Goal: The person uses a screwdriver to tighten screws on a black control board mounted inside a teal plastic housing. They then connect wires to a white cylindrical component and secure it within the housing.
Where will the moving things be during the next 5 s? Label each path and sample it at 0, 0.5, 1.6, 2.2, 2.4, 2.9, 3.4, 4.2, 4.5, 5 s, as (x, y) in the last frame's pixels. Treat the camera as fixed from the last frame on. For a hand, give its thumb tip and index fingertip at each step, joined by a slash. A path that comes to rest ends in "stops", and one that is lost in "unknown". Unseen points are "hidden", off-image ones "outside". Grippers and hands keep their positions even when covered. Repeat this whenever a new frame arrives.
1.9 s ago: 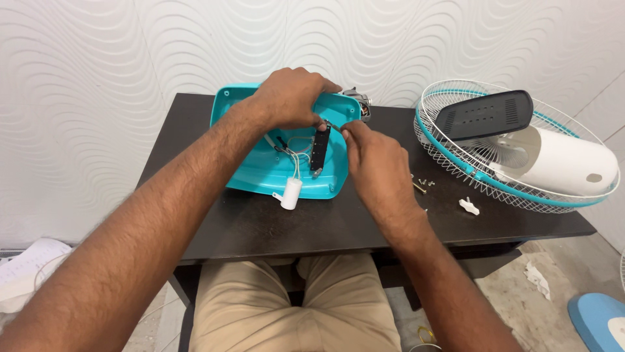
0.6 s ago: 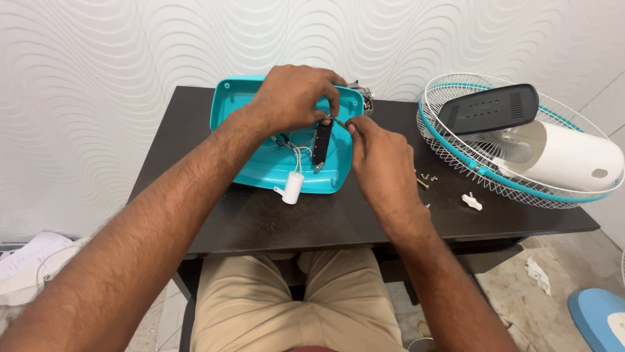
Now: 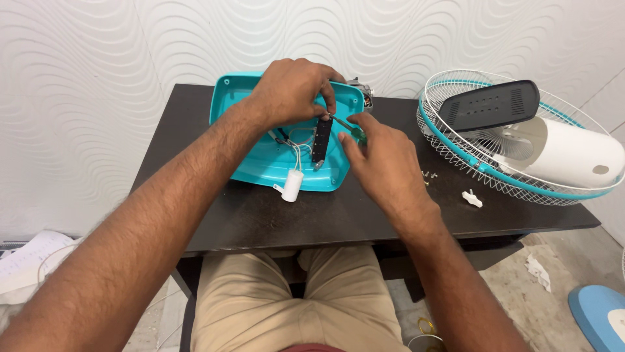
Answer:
green-handled screwdriver: (355, 133) (344, 124) (340, 121) (342, 120) (339, 119) (341, 120) (342, 122) (347, 126) (341, 118) (346, 126)
left hand: (326, 119)/(330, 111) (328, 118)/(331, 112) (324, 114)/(335, 102) (326, 116)/(336, 98) (326, 115)/(336, 93) (326, 118)/(330, 111) (320, 116)/(324, 112) stops
right hand: (347, 132)/(352, 121) (348, 131)/(345, 122) (339, 123)/(351, 135) (342, 129)/(353, 129) (339, 122)/(355, 135) (343, 132)/(350, 121) (339, 125)/(352, 125) (337, 130)/(351, 118) (342, 124)/(355, 125) (340, 135)/(352, 121)

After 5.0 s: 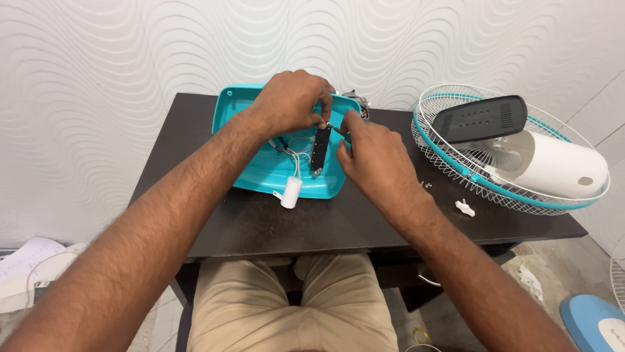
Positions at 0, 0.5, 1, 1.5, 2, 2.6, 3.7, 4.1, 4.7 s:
green-handled screwdriver: (344, 135) (334, 125) (338, 128) (345, 135) (336, 126) (340, 127) (339, 130) (338, 129) (349, 138)
right hand: (338, 144)/(349, 131) (337, 127)/(354, 135) (347, 139)/(352, 132) (341, 142)/(351, 130) (339, 130)/(356, 141) (344, 136)/(355, 136) (343, 126)/(359, 134) (344, 137)/(350, 137) (337, 141)/(350, 127)

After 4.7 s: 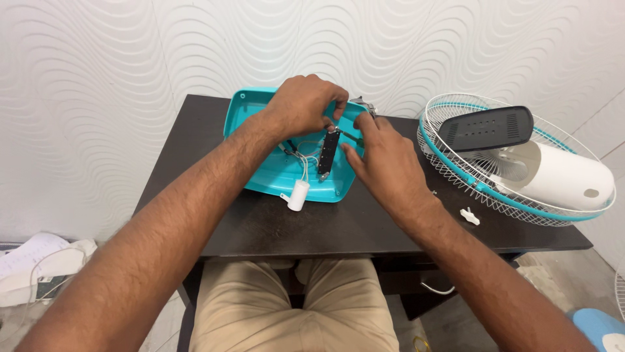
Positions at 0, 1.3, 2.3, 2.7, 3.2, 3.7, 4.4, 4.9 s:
green-handled screwdriver: (357, 141) (344, 133) (379, 193) (369, 194) (374, 201) stops
white cylindrical capacitor: (298, 196) (298, 196) (298, 196) (298, 196) (298, 196) (300, 192) (302, 155) (299, 153)
left hand: (331, 131)/(331, 115) (330, 131)/(332, 116) (297, 135)/(298, 126) (284, 162)/(280, 156) (282, 155)/(276, 152) (285, 158)/(278, 155) (277, 154)/(278, 138) (298, 167)/(290, 155)
right hand: (347, 144)/(360, 130) (352, 146)/(358, 148) (371, 193)/(378, 181) (363, 198)/(370, 185) (359, 188)/(365, 183) (292, 200)/(311, 199) (298, 165)/(307, 150) (296, 169)/(305, 154)

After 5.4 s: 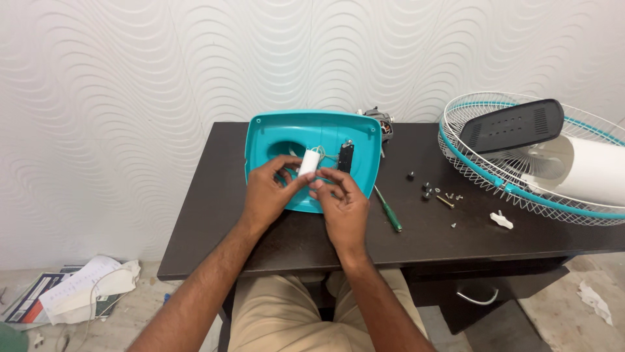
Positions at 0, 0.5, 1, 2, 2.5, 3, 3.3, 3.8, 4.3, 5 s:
white cylindrical capacitor: (309, 164) (321, 169) (317, 168) (312, 186) (316, 190) (320, 188) (322, 182) (309, 164) (302, 164) (305, 160)
left hand: (311, 176)/(303, 162) (306, 182)/(309, 168) (306, 179)/(306, 172) (309, 181)/(313, 175) (321, 203)/(312, 184) (307, 178)/(314, 175) (304, 174)/(314, 174) (309, 175)/(304, 160) (303, 167)/(299, 162) (306, 166)/(303, 156)
right hand: (317, 183)/(322, 168) (318, 180)/(328, 170) (320, 178)/(326, 167) (313, 183)/(323, 163) (335, 181)/(332, 170) (336, 207)/(339, 189) (328, 193)/(333, 178) (310, 165)/(318, 147) (316, 172)/(324, 157) (307, 178)/(316, 161)

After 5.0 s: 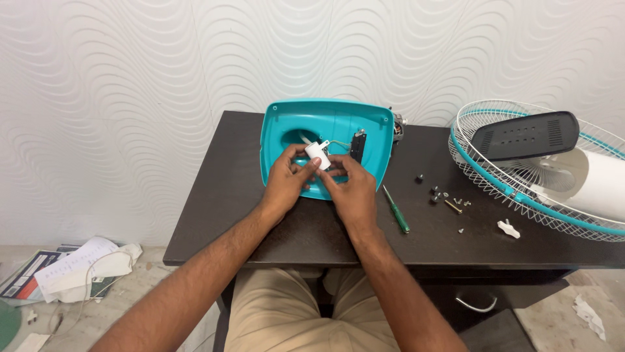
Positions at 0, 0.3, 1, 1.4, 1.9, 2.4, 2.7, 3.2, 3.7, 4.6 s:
small silver screw: (461, 231) (461, 231) (461, 231) (461, 231) (461, 231) (461, 231) (461, 231) (439, 214) (329, 146) hidden
left hand: (318, 162)/(314, 152) (318, 158)/(313, 149) (324, 149)/(309, 132) (324, 145)/(324, 128) (324, 141)/(325, 130) stops
right hand: (319, 173)/(328, 158) (323, 172)/(331, 155) (328, 170)/(335, 153) (326, 167)/(335, 151) (327, 164)/(334, 147) (358, 176)/(366, 163) (478, 223)/(483, 216) (440, 215)/(439, 212) (331, 143)/(330, 135) (320, 134)/(319, 129)

